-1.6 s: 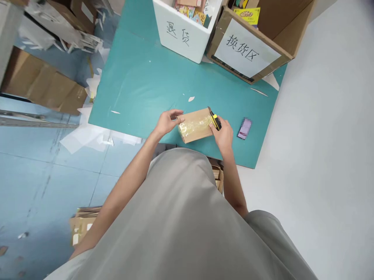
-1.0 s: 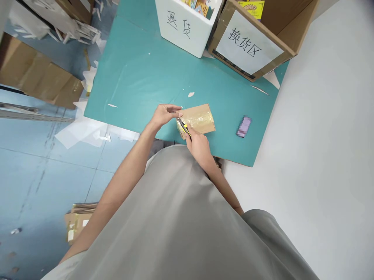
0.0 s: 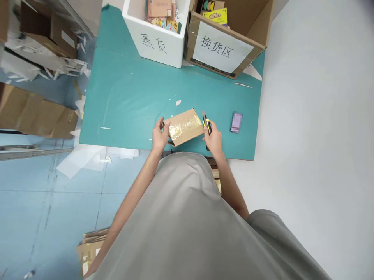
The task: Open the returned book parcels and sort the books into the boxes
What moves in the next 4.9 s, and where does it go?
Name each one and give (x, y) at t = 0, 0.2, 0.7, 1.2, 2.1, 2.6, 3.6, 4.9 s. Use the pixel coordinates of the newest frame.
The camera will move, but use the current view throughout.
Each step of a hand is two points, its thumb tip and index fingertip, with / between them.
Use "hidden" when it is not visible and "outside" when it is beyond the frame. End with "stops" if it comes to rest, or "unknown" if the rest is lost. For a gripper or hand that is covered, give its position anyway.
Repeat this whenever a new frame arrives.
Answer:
small taped cardboard parcel box: (185, 128) (184, 132) (184, 132) (184, 133) (185, 133) (184, 133) (165, 138) (181, 126)
yellow and black utility knife: (207, 127) (204, 135) (204, 136) (204, 138) (204, 138) (203, 134) (216, 138) (216, 138)
left hand: (170, 121)/(165, 117) (170, 121)/(167, 117) (175, 123)/(170, 121) (175, 123)/(170, 121) (175, 124)/(171, 122) (175, 124)/(170, 122) (138, 128)/(137, 135) (173, 145)/(184, 138)
right hand: (206, 128)/(208, 120) (203, 138)/(206, 130) (205, 141)/(206, 130) (205, 142)/(206, 130) (205, 145)/(207, 130) (205, 142)/(205, 130) (200, 135)/(201, 134) (189, 130)/(199, 113)

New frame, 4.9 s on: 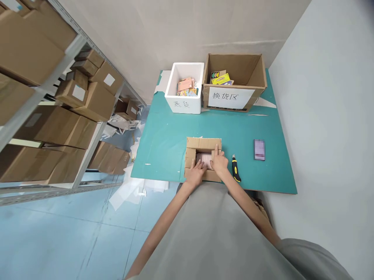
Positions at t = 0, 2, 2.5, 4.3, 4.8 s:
small taped cardboard parcel box: (203, 158) (205, 166) (210, 168) (207, 163) (202, 162)
white foam wrapping sleeve: (204, 160) (200, 161) (186, 161) (191, 145) (147, 151)
small peach picture book: hidden hidden (193, 158) hidden (179, 133)
left hand: (198, 176)/(207, 168) (200, 162)/(199, 160) (177, 161)/(177, 155) (180, 136)/(179, 139) (140, 153)/(137, 155)
right hand: (211, 160)/(218, 145) (228, 164)/(229, 158) (209, 157)/(204, 157) (205, 152)/(202, 152) (208, 159)/(205, 158)

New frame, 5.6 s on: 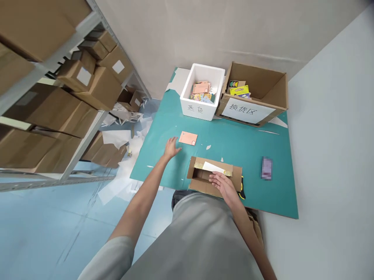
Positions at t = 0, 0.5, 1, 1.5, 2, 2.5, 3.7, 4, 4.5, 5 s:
small taped cardboard parcel box: (213, 178) (212, 175) (214, 176) (225, 193) stops
small peach picture book: (188, 138) (188, 137) (189, 134) (196, 146) (237, 143) (255, 138) (265, 150) (265, 149) (258, 150) (263, 151)
left hand: (180, 148)/(177, 137) (190, 143)/(192, 139) (188, 134)/(185, 132) (199, 162)/(192, 151) (212, 165)/(213, 156) (217, 157)/(216, 144) (240, 178)/(240, 171) (234, 174)/(231, 165) (223, 167)/(220, 153) (231, 171)/(226, 161)
right hand: (217, 176)/(213, 173) (226, 180)/(222, 178) (222, 172)/(217, 171) (193, 166)/(193, 152) (258, 153)/(249, 135) (278, 154)/(271, 130) (272, 155)/(256, 145) (277, 157)/(259, 152) (272, 159)/(256, 150) (278, 159)/(262, 153)

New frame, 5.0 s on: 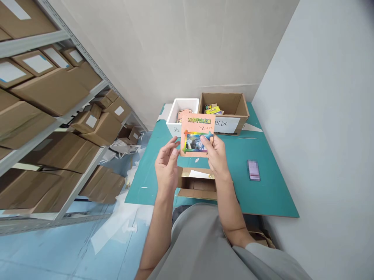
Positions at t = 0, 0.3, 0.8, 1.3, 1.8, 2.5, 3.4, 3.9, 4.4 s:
small peach picture book: (198, 135) (197, 135) (192, 128) (186, 137) (188, 136) (194, 138) (172, 141) (187, 148) (188, 147)
left hand: (177, 150)/(177, 146) (183, 149)/(182, 142) (194, 154)/(194, 147) (179, 149)/(179, 144) (176, 148)/(170, 138) (188, 155)/(185, 145) (168, 147)/(167, 141) (169, 148)/(169, 153) (168, 147)/(171, 142)
right hand: (203, 137)/(200, 138) (203, 136)/(199, 135) (194, 141)/(194, 132) (197, 138)/(198, 129) (198, 138)/(194, 132) (193, 139)/(191, 136) (178, 149)/(173, 144) (194, 142)/(191, 139) (196, 140)/(191, 139)

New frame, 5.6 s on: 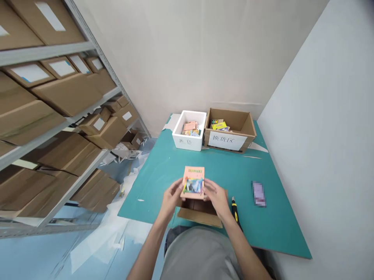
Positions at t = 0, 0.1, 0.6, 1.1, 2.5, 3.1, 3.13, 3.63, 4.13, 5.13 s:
small taped cardboard parcel box: (202, 209) (202, 209) (202, 209) (202, 209) (201, 198) (200, 183) (200, 183) (198, 183) (204, 185) (206, 192)
small peach picture book: (193, 183) (191, 150) (198, 124) stops
left hand: (184, 183)/(185, 177) (180, 160)/(178, 154) (189, 178)/(187, 173) (173, 190)/(170, 186) (187, 204)/(186, 201) (186, 196)/(182, 194) (186, 196)/(182, 194) (186, 194)/(189, 193) (191, 200)/(189, 205) (183, 193)/(183, 189)
right hand: (203, 184)/(202, 176) (203, 160)/(203, 152) (211, 186)/(207, 166) (208, 201)/(211, 181) (218, 213)/(218, 206) (216, 193)/(217, 196) (216, 193)/(217, 197) (216, 190)/(210, 192) (222, 201)/(223, 205) (229, 212)/(231, 209)

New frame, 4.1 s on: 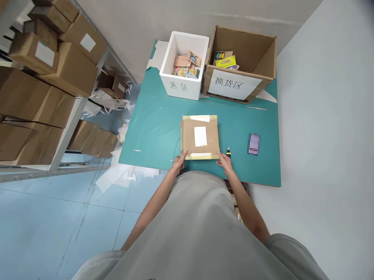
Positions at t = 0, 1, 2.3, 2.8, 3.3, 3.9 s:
small taped cardboard parcel box: (200, 138) (201, 144) (162, 267) outside outside outside
left hand: (187, 152)/(185, 156) (179, 146)/(178, 142) outside outside outside outside
right hand: (218, 152)/(218, 155) (225, 164)/(226, 161) outside outside outside outside

